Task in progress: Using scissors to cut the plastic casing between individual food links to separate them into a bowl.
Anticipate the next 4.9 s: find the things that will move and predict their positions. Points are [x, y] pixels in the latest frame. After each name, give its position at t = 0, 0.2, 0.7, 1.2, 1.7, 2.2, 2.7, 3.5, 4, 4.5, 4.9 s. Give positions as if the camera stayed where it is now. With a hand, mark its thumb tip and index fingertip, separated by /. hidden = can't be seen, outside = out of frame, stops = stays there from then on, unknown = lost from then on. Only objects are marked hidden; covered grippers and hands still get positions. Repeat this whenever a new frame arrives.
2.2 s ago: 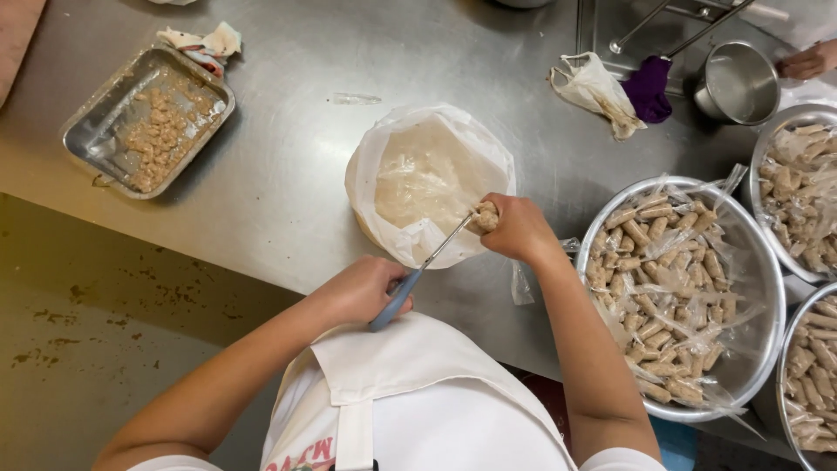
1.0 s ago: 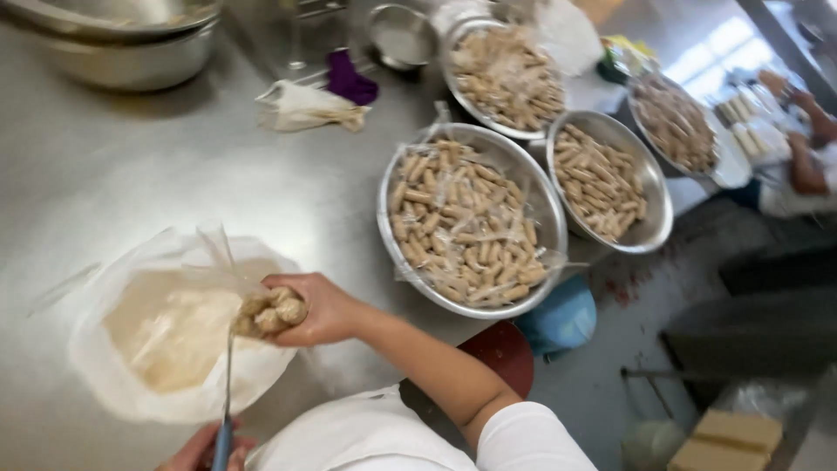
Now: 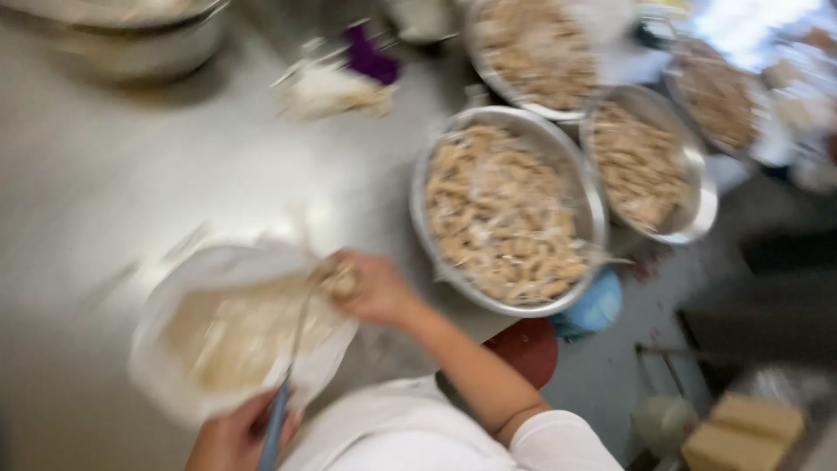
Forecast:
blue-handled scissors: [284, 390] [291, 405] [275, 433] [257, 446] [315, 449] [313, 424] [302, 417] [297, 423] [306, 422] [296, 421] [260, 439]
bunch of cased sausage links: [335, 280] [325, 297] [317, 322] [315, 335] [326, 257] [330, 258] [326, 273] [322, 276] [328, 277] [316, 294] [322, 286]
left hand: [299, 426]/[292, 402] [303, 443]/[290, 430] [302, 468]/outside [275, 461]/[278, 467] outside/[343, 470] [338, 446]/[344, 453] [325, 444]/[334, 447] [322, 447]/[328, 454] [329, 450]/[335, 455] [320, 441]/[329, 444] [280, 455]/[301, 455]
right hand: [325, 302]/[322, 268] [329, 310]/[313, 283] [335, 324]/[321, 315] [339, 332]/[326, 330] [317, 254]/[303, 240] [316, 256]/[307, 233] [312, 274]/[308, 252] [310, 275]/[302, 257] [317, 277]/[307, 260] [304, 296]/[292, 277] [304, 292]/[299, 267]

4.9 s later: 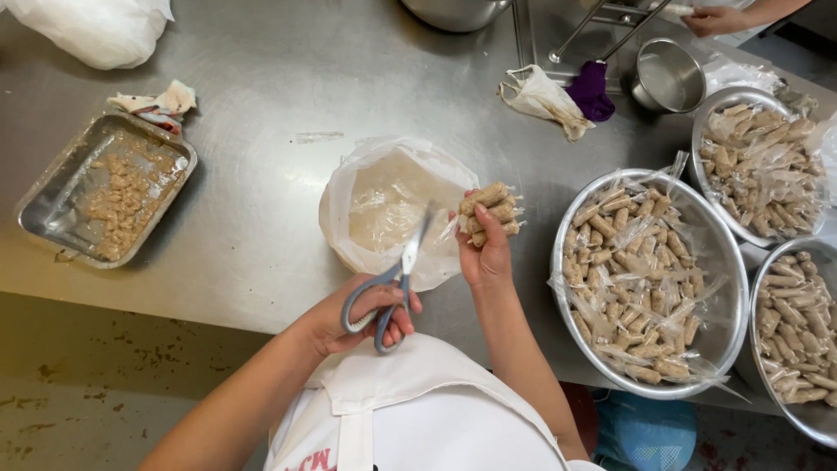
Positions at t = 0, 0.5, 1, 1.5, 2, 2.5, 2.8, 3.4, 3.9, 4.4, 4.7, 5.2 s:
blue-handled scissors: [400, 272] [406, 278] [437, 292] [425, 293] [418, 285] [409, 276] [438, 284] [421, 257] [413, 267] [405, 277] [387, 250] [415, 252]
bunch of cased sausage links: [488, 215] [489, 220] [516, 238] [499, 237] [490, 244] [485, 246] [502, 241] [497, 230] [496, 240] [493, 250] [530, 267] [700, 321]
left hand: [408, 292]/[414, 307] [413, 294]/[416, 308] [441, 319]/[441, 329] [429, 316]/[425, 331] [427, 311]/[429, 318] [408, 301]/[418, 317] [437, 310]/[444, 327] [413, 278]/[434, 294] [404, 293]/[404, 271] [406, 310]/[399, 283] [397, 286]/[381, 272] [417, 279]/[413, 267]
right hand: [476, 208]/[479, 192] [486, 211]/[484, 201] [521, 232]/[513, 223] [502, 233]/[496, 225] [494, 240]/[489, 224] [488, 240]/[483, 226] [506, 241]/[499, 225] [499, 229]/[497, 209] [507, 233]/[493, 221] [497, 246]/[486, 228] [536, 266]/[523, 247] [713, 316]/[713, 306]

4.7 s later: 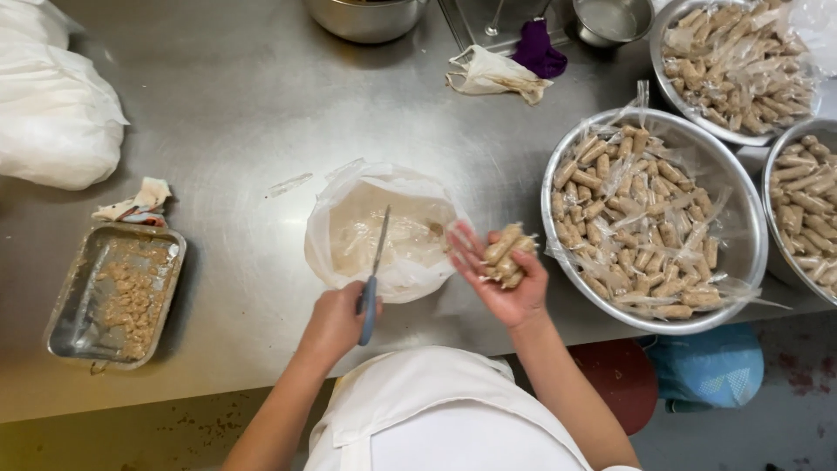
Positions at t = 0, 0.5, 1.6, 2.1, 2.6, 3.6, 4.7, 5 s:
blue-handled scissors: [371, 280] [396, 274] [392, 265] [374, 235] [367, 234] [400, 232] [472, 253] [495, 244]
bunch of cased sausage links: [506, 255] [704, 251] hidden hidden hidden hidden hidden hidden
single cased sausage link: [435, 230] [435, 230] hidden [407, 233] [381, 223] [649, 215] hidden hidden
left hand: [389, 311]/[373, 301] [405, 300]/[399, 289] [398, 293]/[389, 275] [385, 259]/[378, 222] [349, 254]/[365, 214] [405, 249]/[398, 225] [470, 278]/[466, 250] [493, 268]/[489, 241]
right hand: [512, 253]/[494, 238] [715, 242]/[712, 232] [435, 257]/[431, 244] [394, 239]/[403, 229] [360, 224]/[361, 213] [665, 221]/[655, 213] [705, 212]/[688, 200] [677, 214]/[672, 206]

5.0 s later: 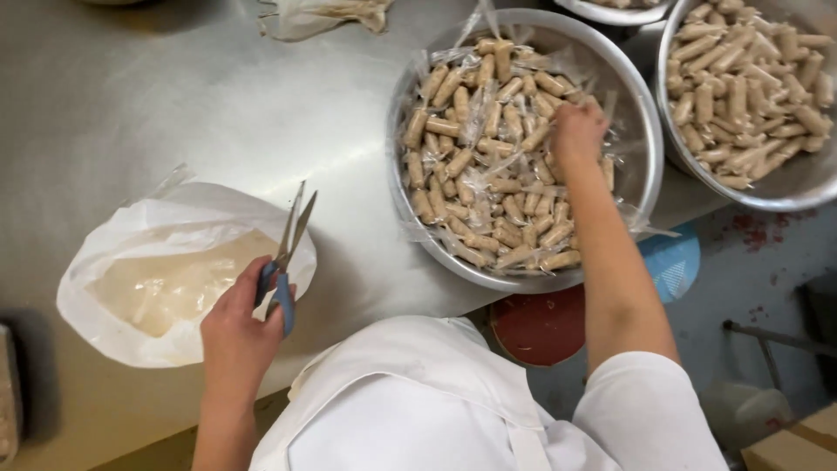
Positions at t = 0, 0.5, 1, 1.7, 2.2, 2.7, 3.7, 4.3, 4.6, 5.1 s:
blue-handled scissors: [281, 264] [287, 263] [281, 271] [282, 276] [285, 274] [287, 280] [253, 328] [211, 367] [191, 384] [167, 385]
bunch of cased sausage links: hidden hidden hidden hidden [479, 178] [614, 105] [454, 128] [258, 248] [233, 274] [215, 281]
left hand: [287, 293]/[268, 266] [291, 289]/[274, 263] [286, 296]/[269, 269] [280, 305]/[265, 274] [286, 304]/[267, 275] [285, 311]/[271, 281] [279, 361]/[258, 331] [225, 399]/[217, 399] [202, 415]/[211, 409] [185, 424]/[188, 421]
right hand: [564, 126]/[557, 117] [550, 129]/[566, 128] [519, 184]/[512, 174] [518, 122]/[530, 96] [488, 200]/[490, 161] [584, 118]/[638, 83] [433, 153]/[450, 117] [260, 281]/[240, 242] [245, 307]/[229, 264] [236, 308]/[215, 276]

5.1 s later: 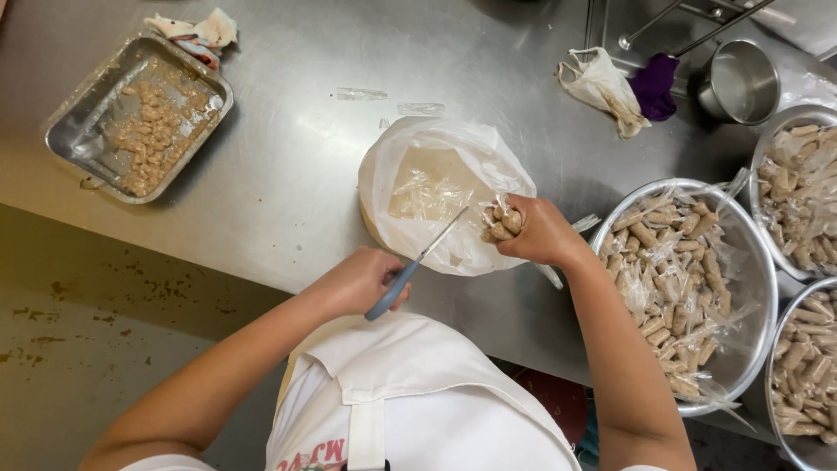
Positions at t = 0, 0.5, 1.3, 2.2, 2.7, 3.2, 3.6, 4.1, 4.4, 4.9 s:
blue-handled scissors: [415, 263] [427, 274] [421, 269] [416, 275] [422, 261] [456, 262] [458, 249] [452, 257] [451, 262] [440, 271]
bunch of cased sausage links: [501, 221] [493, 222] [493, 224] [489, 229] [538, 174] [538, 168] [531, 171] [523, 184] [510, 201] [511, 202]
left hand: [412, 302]/[401, 300] [418, 307]/[409, 296] [413, 304]/[406, 301] [407, 310]/[404, 311] [428, 298]/[432, 305] [461, 288]/[458, 302] [463, 279]/[460, 291] [459, 285]/[453, 297] [456, 296]/[452, 302] [446, 297]/[448, 310]
right hand: [503, 250]/[497, 216] [489, 252]/[478, 208] [500, 252]/[485, 198] [497, 258]/[475, 219] [530, 183]/[531, 162] [538, 157]/[541, 146] [530, 159]/[535, 152] [527, 171]/[525, 167] [518, 185]/[510, 183] [517, 190]/[516, 186]

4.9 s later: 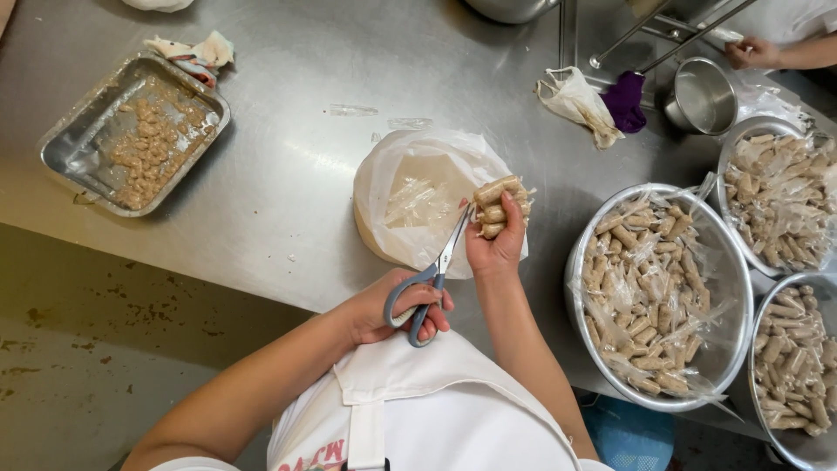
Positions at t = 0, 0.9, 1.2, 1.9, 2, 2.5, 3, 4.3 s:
blue-handled scissors: [437, 270] [400, 223] [401, 148] [393, 86] [433, 89] [417, 119] [346, 117] [450, 139]
bunch of cased sausage links: [500, 207] outside hidden hidden hidden hidden hidden hidden
white plastic bag: [433, 201] [433, 201] [433, 201] [446, 174] [458, 176] [454, 181] [431, 194] [454, 207]
left hand: [443, 293]/[447, 307] [400, 246]/[404, 253] [413, 180]/[412, 139] [403, 126]/[392, 90] [426, 129]/[422, 83] [410, 147]/[404, 115] [370, 126]/[369, 126] [447, 161]/[443, 114]
right hand: [505, 195]/[503, 192] outside [549, 201]/[571, 180] [488, 157]/[485, 141] [453, 188]/[448, 174] [493, 230]/[476, 229] [478, 275]/[482, 278] [495, 260]/[465, 285]

